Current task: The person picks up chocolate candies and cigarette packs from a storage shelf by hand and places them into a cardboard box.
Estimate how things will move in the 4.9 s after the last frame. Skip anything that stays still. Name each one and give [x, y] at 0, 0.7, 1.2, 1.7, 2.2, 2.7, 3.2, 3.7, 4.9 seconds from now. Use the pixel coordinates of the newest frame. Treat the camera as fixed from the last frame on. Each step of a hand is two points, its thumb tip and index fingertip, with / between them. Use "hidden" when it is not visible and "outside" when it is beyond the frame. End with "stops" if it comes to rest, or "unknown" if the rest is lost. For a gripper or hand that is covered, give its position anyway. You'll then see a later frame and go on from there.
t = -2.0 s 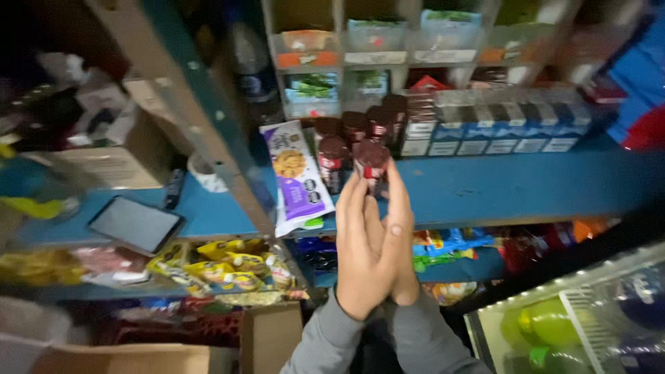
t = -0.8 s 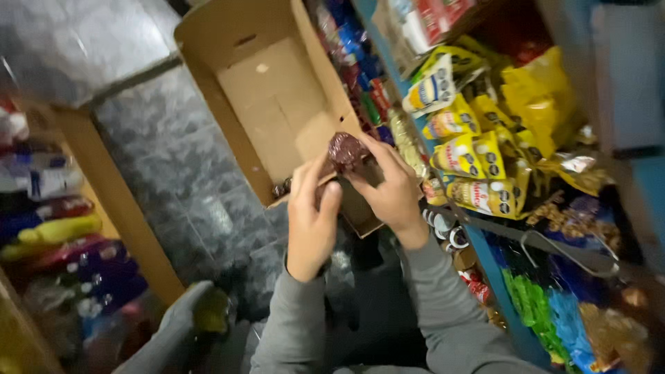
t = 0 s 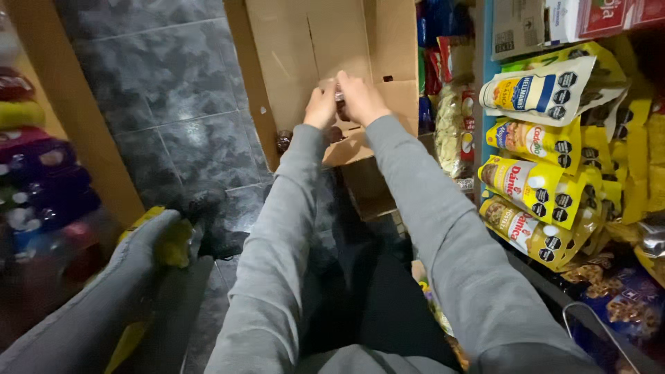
dark brown chocolate candy pack: [338, 97] [350, 118] [350, 119] [351, 129] [352, 141] stops
left hand: [342, 80]/[332, 92] [355, 90]/[349, 104] [353, 96]/[346, 114] [370, 81]/[375, 95] [475, 202]/[495, 196] outside outside outside outside
right hand: [346, 107]/[341, 85] [359, 120]/[355, 119] [361, 128]/[361, 124] [373, 103]/[368, 106] [515, 245]/[517, 219] outside outside outside outside

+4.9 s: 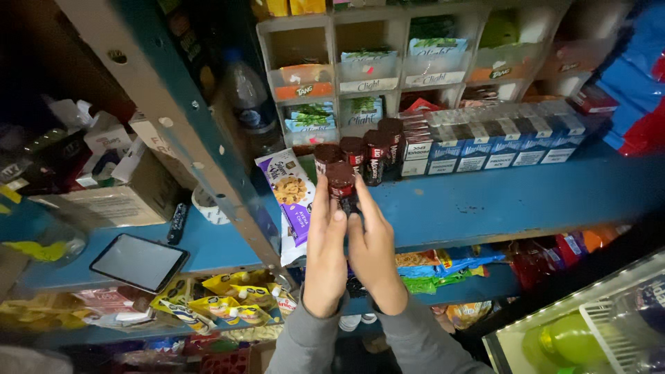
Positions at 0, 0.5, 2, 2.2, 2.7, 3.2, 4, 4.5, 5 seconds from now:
dark brown chocolate candy pack: [341, 184] [344, 205] outside outside outside hidden hidden hidden outside
left hand: [342, 211]/[323, 174] [317, 265]/[314, 206] outside outside outside outside outside outside outside
right hand: [356, 217]/[355, 177] [357, 242]/[366, 205] outside outside outside outside outside outside outside

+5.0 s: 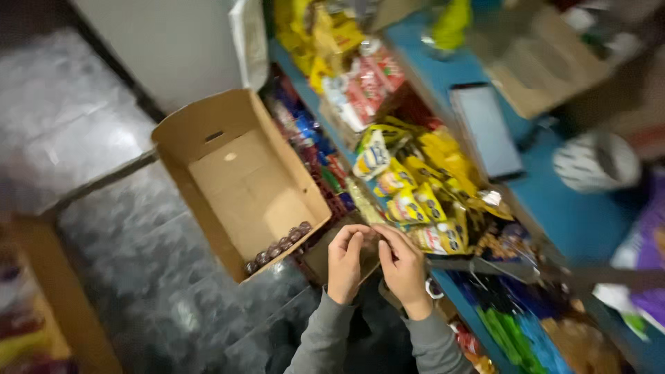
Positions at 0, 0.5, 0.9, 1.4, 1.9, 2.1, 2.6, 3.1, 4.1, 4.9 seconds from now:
dark brown chocolate candy pack: hidden outside outside outside outside outside outside [477, 255] hidden hidden
left hand: [363, 233]/[374, 229] [549, 328]/[558, 327] outside outside outside outside outside [487, 299]/[478, 245] [276, 226]/[273, 228] [262, 233]/[265, 232]
right hand: [382, 240]/[371, 226] [591, 362]/[579, 335] outside outside outside outside outside [470, 279]/[501, 232] [301, 221]/[297, 211] [303, 212]/[305, 213]

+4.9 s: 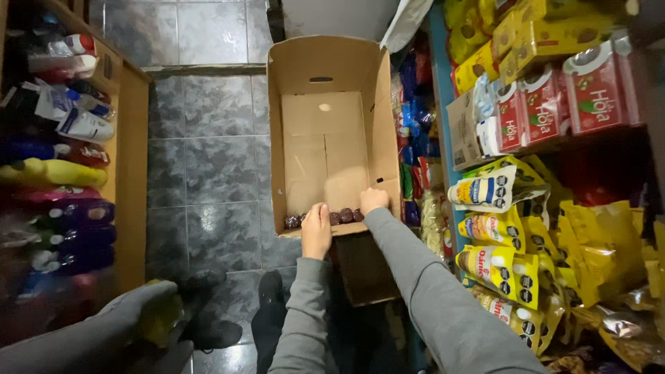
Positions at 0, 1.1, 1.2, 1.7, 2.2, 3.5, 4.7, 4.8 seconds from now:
left hand: [324, 205]/[326, 204] [347, 214]/[356, 212] [361, 217]/[369, 213] [509, 348]/[514, 346] outside outside unknown
right hand: [367, 202]/[368, 204] [373, 195]/[369, 187] [391, 206]/[388, 198] outside/[545, 361] outside outside outside outside

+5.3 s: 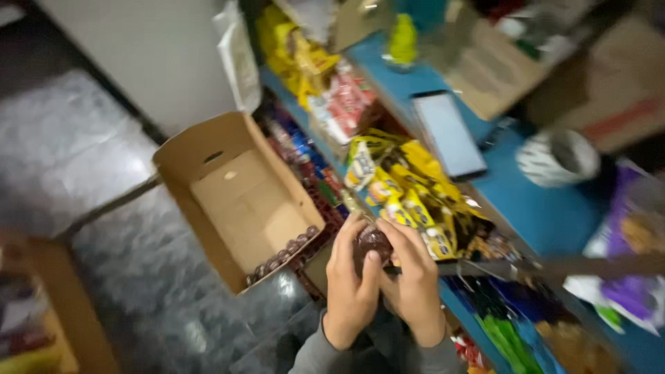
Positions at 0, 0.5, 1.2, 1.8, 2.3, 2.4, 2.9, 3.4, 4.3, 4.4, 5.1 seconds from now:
dark brown chocolate candy pack: [372, 246] [254, 244] hidden hidden hidden hidden [248, 270] stops
left hand: [372, 249]/[366, 219] [252, 245]/[244, 234] [227, 270]/[219, 262] [216, 285]/[210, 277] [222, 279]/[218, 270] [229, 269]/[226, 260] [311, 247]/[317, 240] [496, 365]/[514, 369] outside outside outside
right hand: [371, 257]/[378, 222] [256, 248]/[246, 236] [240, 262]/[236, 255] [245, 273]/[248, 272] [236, 260]/[236, 249] [238, 252]/[237, 242] [341, 273]/[334, 265] outside/[545, 362] outside outside outside

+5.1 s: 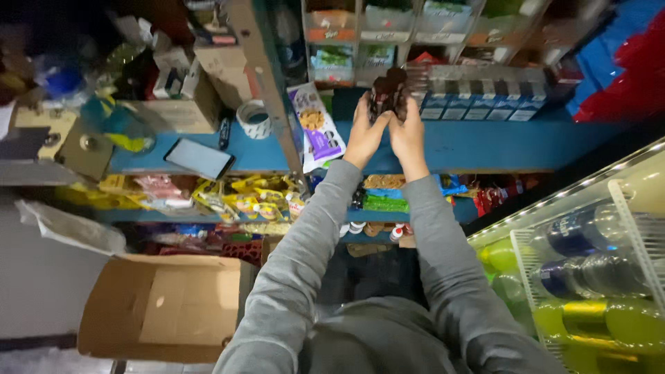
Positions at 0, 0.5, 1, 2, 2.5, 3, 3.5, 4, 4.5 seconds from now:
dark brown chocolate candy pack: [382, 97] [385, 97] [371, 152] [221, 286] [198, 324] [212, 348] [201, 353] [187, 360] [170, 369]
left hand: [391, 108]/[368, 89] [395, 104]/[374, 85] [371, 179]/[357, 143] [210, 306]/[201, 291] [185, 338]/[186, 326] [192, 344]/[198, 340] [197, 346]/[202, 346] [193, 348]/[193, 344] [204, 332]/[206, 323]
right hand: [388, 110]/[400, 89] [385, 108]/[393, 89] [384, 170]/[386, 142] [228, 298]/[210, 270] [208, 331]/[191, 321] [205, 349]/[202, 348] [226, 339]/[231, 340] [213, 343]/[215, 342] [218, 316]/[207, 318]

